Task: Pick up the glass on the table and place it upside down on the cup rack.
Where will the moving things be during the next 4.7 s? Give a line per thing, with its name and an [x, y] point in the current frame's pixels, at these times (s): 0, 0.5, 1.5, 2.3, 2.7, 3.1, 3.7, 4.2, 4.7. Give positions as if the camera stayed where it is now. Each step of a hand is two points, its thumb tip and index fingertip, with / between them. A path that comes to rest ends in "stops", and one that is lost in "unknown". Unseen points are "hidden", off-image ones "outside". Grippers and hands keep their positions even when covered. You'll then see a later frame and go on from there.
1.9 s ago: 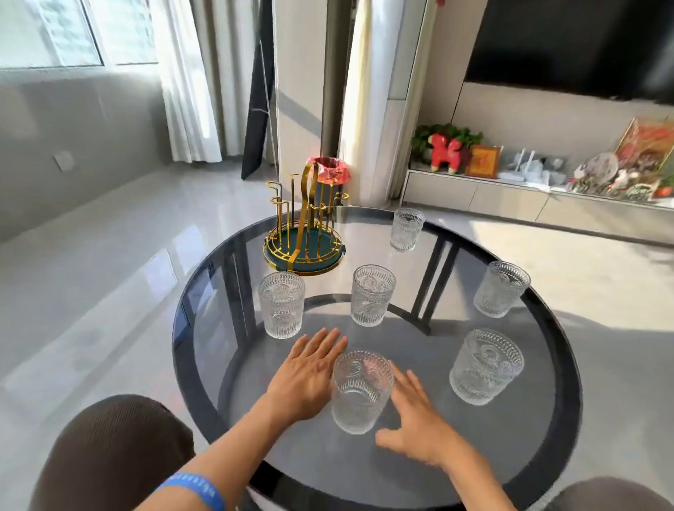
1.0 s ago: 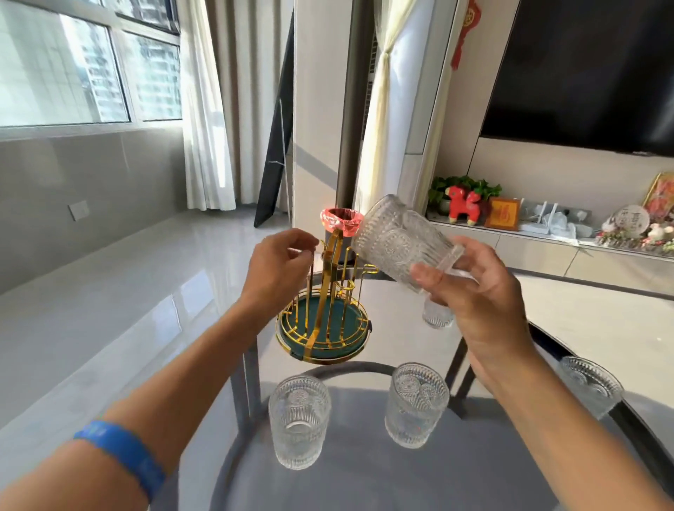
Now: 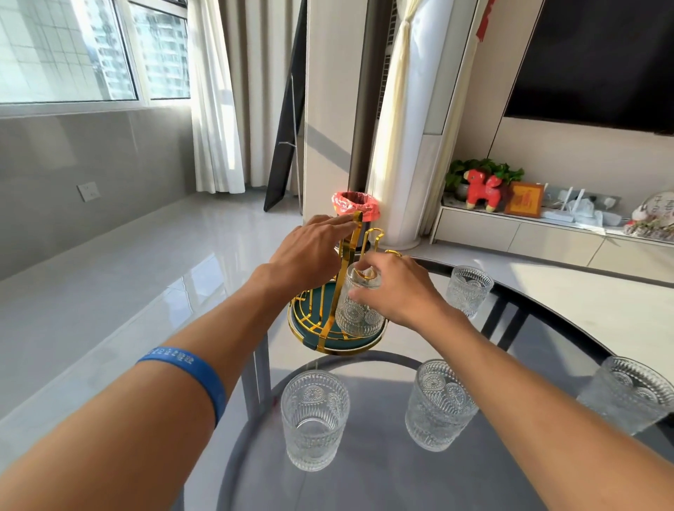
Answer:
clear ribbed glass: [315, 419] [315, 419] [434, 291] [401, 264] [396, 278] stops
clear ribbed glass: [440, 406] [440, 406] [440, 406] [440, 406] [440, 406] [440, 406] [440, 411] [419, 387] [430, 341]
left hand: [321, 253]/[355, 220] [337, 333]/[342, 309] [394, 313]/[382, 273] [347, 234]/[361, 217] [350, 237]/[361, 215] [360, 307]/[353, 269] [411, 439]/[404, 368] [455, 426]/[410, 339] [463, 400]/[427, 302]
right hand: [347, 289]/[355, 267] [370, 309]/[370, 281] [452, 275]/[461, 268] [388, 272]/[396, 234] [391, 287]/[389, 248] [420, 345]/[426, 327] [423, 442]/[450, 383] [464, 376]/[445, 358] [460, 324]/[422, 352]

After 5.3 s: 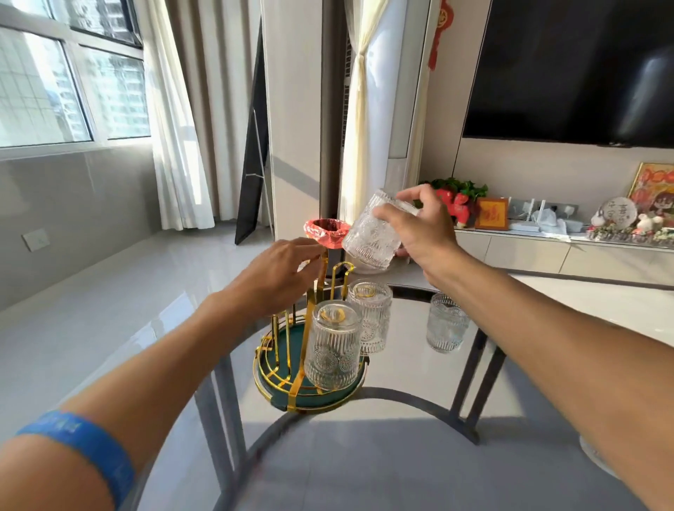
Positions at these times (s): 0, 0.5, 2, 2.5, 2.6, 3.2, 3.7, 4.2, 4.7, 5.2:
clear ribbed glass: [377, 232] [348, 256] [342, 274] stops
clear ribbed glass: [597, 458] hidden outside [405, 472] [368, 463] [253, 304] [266, 338] stops
left hand: [320, 258]/[326, 259] [314, 262]/[324, 247] outside/[533, 502] [370, 441]/[371, 431] [360, 436]/[344, 401] [279, 312]/[247, 264] [286, 345]/[266, 313] [291, 351]/[273, 295] [511, 453]/[489, 356] [544, 460]/[531, 363]
right hand: [375, 208]/[393, 200] [336, 254]/[354, 236] outside [404, 477]/[441, 434] [368, 484]/[402, 427] [331, 289]/[313, 254] [334, 288]/[316, 269] [350, 308]/[321, 255] [576, 441]/[544, 384] [597, 445]/outside

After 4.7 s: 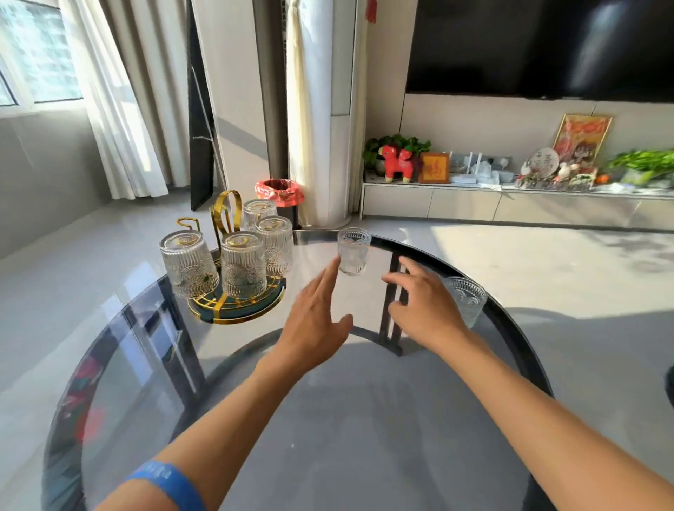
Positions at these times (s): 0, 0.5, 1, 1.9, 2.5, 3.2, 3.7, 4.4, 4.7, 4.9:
clear ribbed glass: [463, 301] [463, 301] [400, 315] [154, 190] [173, 207] [188, 225] stops
left hand: [353, 314]/[340, 254] [378, 319]/[371, 257] [373, 335]/[336, 275] [145, 183]/[122, 173] [184, 203]/[148, 184] [208, 225]/[182, 226] [291, 270]/[298, 247] [342, 311]/[332, 286] stops
right hand: [399, 305]/[388, 274] [428, 315]/[483, 268] [380, 308]/[413, 290] [211, 181]/[223, 180] [205, 190]/[223, 201] [212, 191]/[222, 199] [342, 233]/[337, 238] [341, 264]/[375, 247] [334, 258]/[356, 250] [337, 261]/[352, 253]

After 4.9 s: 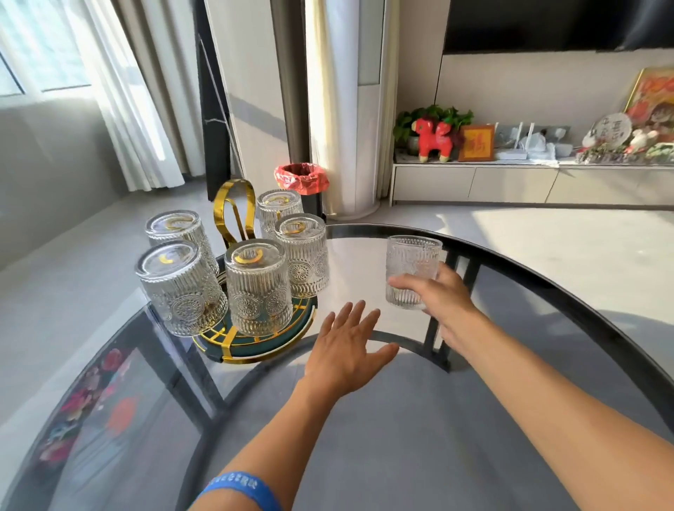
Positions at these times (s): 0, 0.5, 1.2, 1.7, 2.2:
clear ribbed glass: [412, 271] [353, 225] [129, 149] [210, 191] [219, 230]
left hand: [394, 342]/[375, 304] [342, 261]/[312, 234] [136, 145]/[97, 121] [225, 190]/[214, 155] [228, 211]/[233, 192]
right hand: [390, 276]/[406, 261] [317, 228]/[334, 217] [231, 206]/[215, 184] [242, 215]/[214, 188] [234, 220]/[209, 189]

